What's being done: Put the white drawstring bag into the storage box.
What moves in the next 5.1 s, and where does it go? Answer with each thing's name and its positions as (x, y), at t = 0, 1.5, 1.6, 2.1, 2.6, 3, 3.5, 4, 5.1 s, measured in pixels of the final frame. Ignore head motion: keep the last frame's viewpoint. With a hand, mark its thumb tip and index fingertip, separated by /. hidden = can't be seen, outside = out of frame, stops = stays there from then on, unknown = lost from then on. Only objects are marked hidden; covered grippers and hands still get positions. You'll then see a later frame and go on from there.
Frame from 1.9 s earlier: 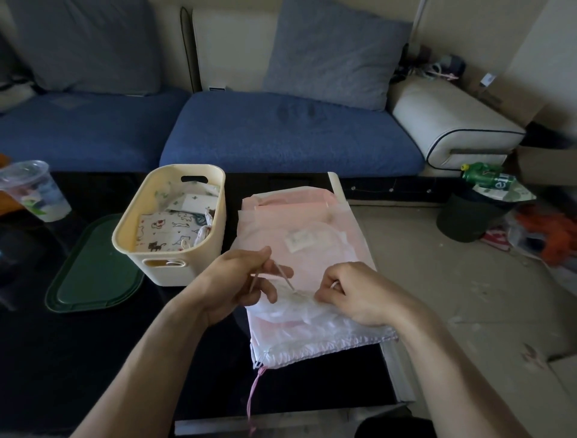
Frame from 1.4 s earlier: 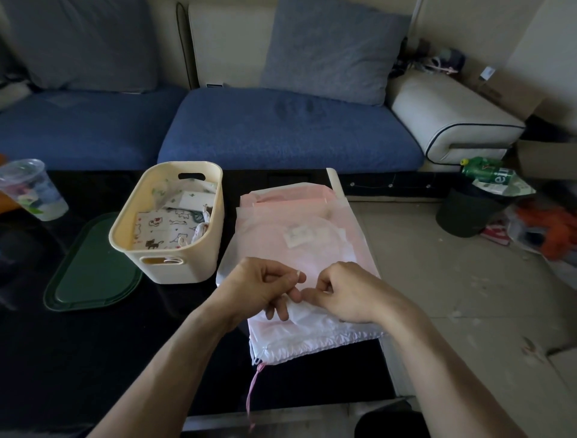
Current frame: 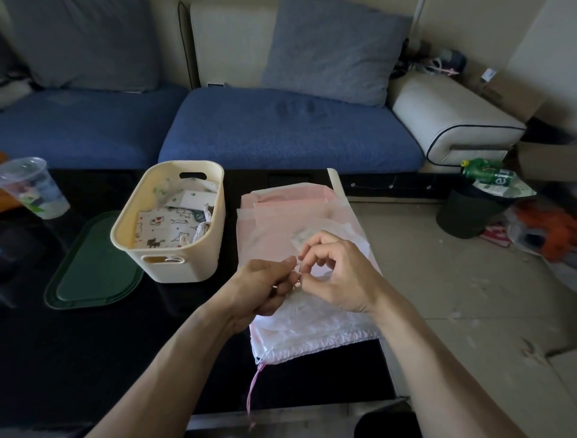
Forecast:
left hand: (296, 258)/(294, 287) (291, 280)/(303, 294) (290, 275)/(299, 289) (288, 266)/(293, 281) (291, 282)/(287, 288) (289, 270)/(283, 276) (284, 270)/(278, 281) (281, 258)/(280, 278) (277, 280)/(262, 279)
right hand: (294, 276)/(302, 281) (292, 262)/(296, 267) (289, 259)/(297, 265) (289, 287)/(296, 283) (290, 293)/(299, 292) (294, 282)/(298, 286) (292, 281)/(294, 278) (288, 287)/(295, 289) (349, 295)/(350, 302)

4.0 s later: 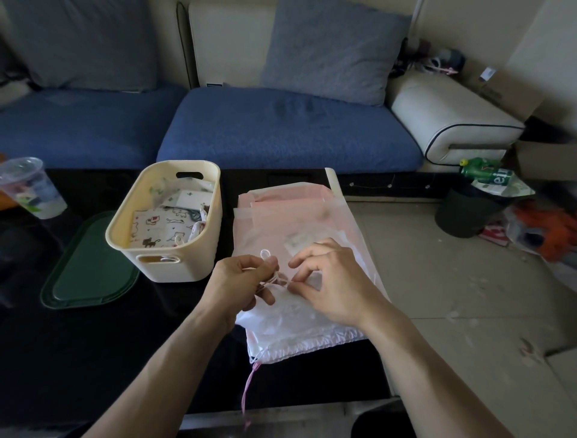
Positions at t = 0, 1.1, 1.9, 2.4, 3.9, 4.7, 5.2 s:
white drawstring bag: (296, 291) (301, 282) (298, 277) (291, 280) (284, 282) (294, 261) (223, 189)
left hand: (276, 258)/(275, 277) (272, 279)/(257, 278) (250, 250)/(255, 255) (264, 249)/(270, 261) (248, 252)/(236, 268) (247, 252)/(251, 231) (162, 212)/(132, 180)
right hand: (283, 286)/(290, 288) (343, 294)/(344, 301) (326, 296)/(361, 301) (323, 255)/(334, 282) (314, 267)/(324, 269) (313, 252)/(331, 208) (210, 109)/(230, 86)

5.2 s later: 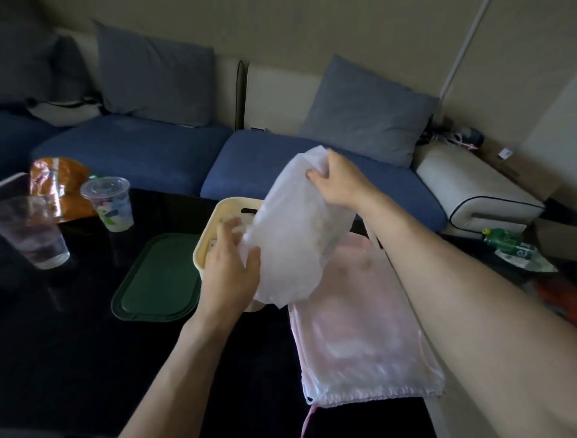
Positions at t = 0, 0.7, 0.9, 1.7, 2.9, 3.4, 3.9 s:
white drawstring bag: (293, 230) (242, 228) (250, 242) (261, 254) (224, 239) (248, 248) (248, 248)
left hand: (260, 248)/(239, 217) (257, 253)/(251, 239) (249, 270)/(250, 244) (253, 268)/(242, 254) (272, 229)/(277, 228) (348, 379)/(325, 359) (336, 374)/(331, 361)
right hand: (307, 168)/(320, 150) (242, 207)/(234, 176) (242, 236)/(242, 221) (248, 231)/(229, 206) (292, 222)/(284, 227) (367, 320)/(366, 321) (392, 389)/(376, 347)

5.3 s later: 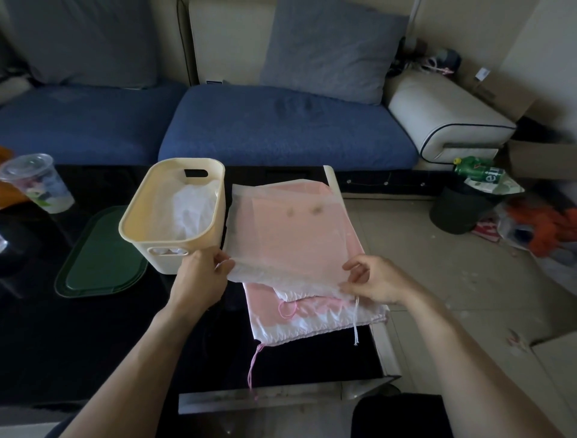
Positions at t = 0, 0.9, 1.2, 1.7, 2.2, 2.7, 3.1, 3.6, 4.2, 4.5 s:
translucent white drawstring bag: (288, 239) (292, 239) (296, 244) (290, 237) (290, 240) (295, 247) (298, 250) (293, 249) (302, 253) (303, 257)
left hand: (228, 258)/(228, 261) (234, 260)/(225, 264) (222, 282)/(205, 306) (219, 243)/(215, 254) (223, 232)/(232, 244) (250, 249)/(251, 256) (252, 268)/(252, 274) (245, 272)/(222, 295) (227, 248)/(209, 269) (248, 231)/(224, 262)
right hand: (334, 290)/(342, 273) (360, 265)/(365, 271) (383, 261)/(382, 272) (354, 237)/(381, 245) (382, 221)/(384, 232) (378, 230)/(376, 246) (358, 245)/(354, 253) (351, 269)/(355, 282) (384, 260)/(404, 272) (371, 268)/(392, 272)

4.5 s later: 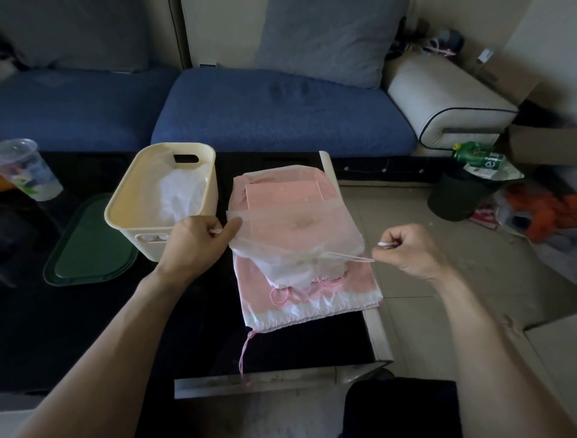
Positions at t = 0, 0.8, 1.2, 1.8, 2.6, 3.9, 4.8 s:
translucent white drawstring bag: (296, 244) (289, 246) (290, 253) (290, 256) (295, 254) (280, 254) (293, 258)
left hand: (237, 217)/(213, 248) (305, 251)/(273, 271) (308, 291)/(297, 294) (304, 282)/(278, 299) (281, 246)/(288, 255) (268, 241)/(277, 249) (285, 238)/(287, 248)
right hand: (364, 254)/(385, 258) (336, 206)/(315, 215) (307, 232)/(308, 227) (315, 241)/(317, 248) (307, 268)/(328, 269) (288, 249)/(290, 262) (283, 259)/(282, 276)

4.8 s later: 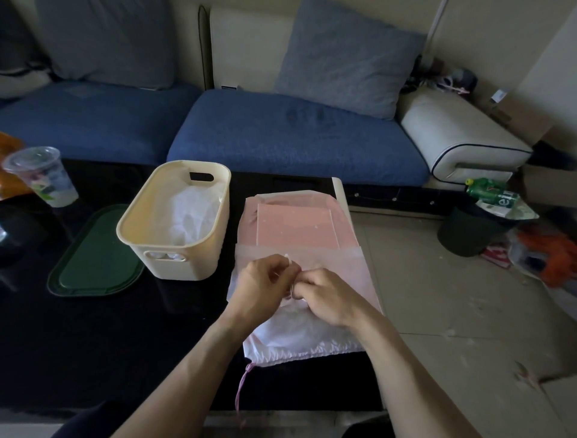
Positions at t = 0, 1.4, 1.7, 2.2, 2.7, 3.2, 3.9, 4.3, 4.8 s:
left hand: (295, 266)/(296, 277) (287, 272)/(284, 250) (274, 288)/(289, 286) (305, 299)/(300, 304) (301, 283)/(312, 285) (293, 299)/(296, 309) (287, 273)/(291, 292) (277, 268)/(280, 290) (299, 273)/(299, 292)
right hand: (292, 289)/(289, 307) (288, 272)/(285, 288) (289, 271)/(291, 285) (298, 278)/(301, 294) (303, 273)/(303, 292) (297, 291)/(303, 282) (301, 287)/(316, 308) (395, 219)/(387, 229) (304, 284)/(299, 281)

